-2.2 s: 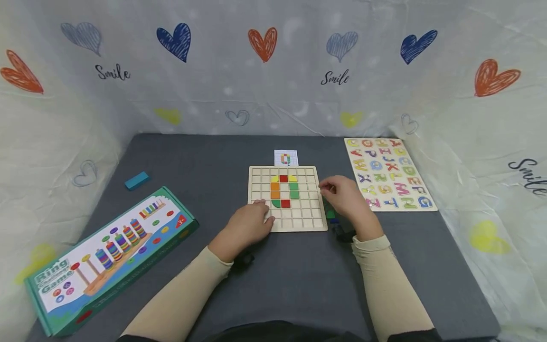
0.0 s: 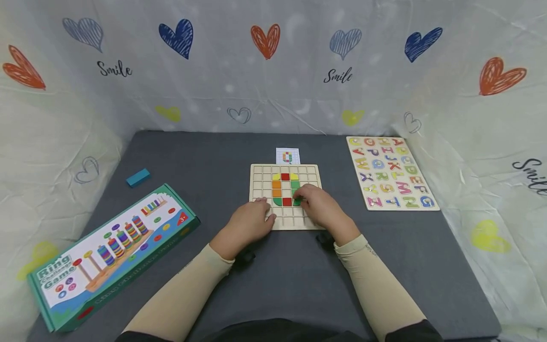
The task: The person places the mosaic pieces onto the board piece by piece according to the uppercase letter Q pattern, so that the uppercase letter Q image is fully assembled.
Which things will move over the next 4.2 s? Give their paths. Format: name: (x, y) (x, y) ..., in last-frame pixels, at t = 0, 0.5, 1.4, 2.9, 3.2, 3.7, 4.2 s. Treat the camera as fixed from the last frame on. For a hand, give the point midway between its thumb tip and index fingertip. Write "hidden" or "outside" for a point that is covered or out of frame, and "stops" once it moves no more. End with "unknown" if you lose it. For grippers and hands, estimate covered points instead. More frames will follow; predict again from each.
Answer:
small dark blue mosaic piece: hidden hidden (333, 217) (305, 200) (305, 199) (301, 203) (295, 211)
right hand: (295, 201) (297, 200) (334, 219) (303, 205) (303, 204) (300, 206) (295, 211)

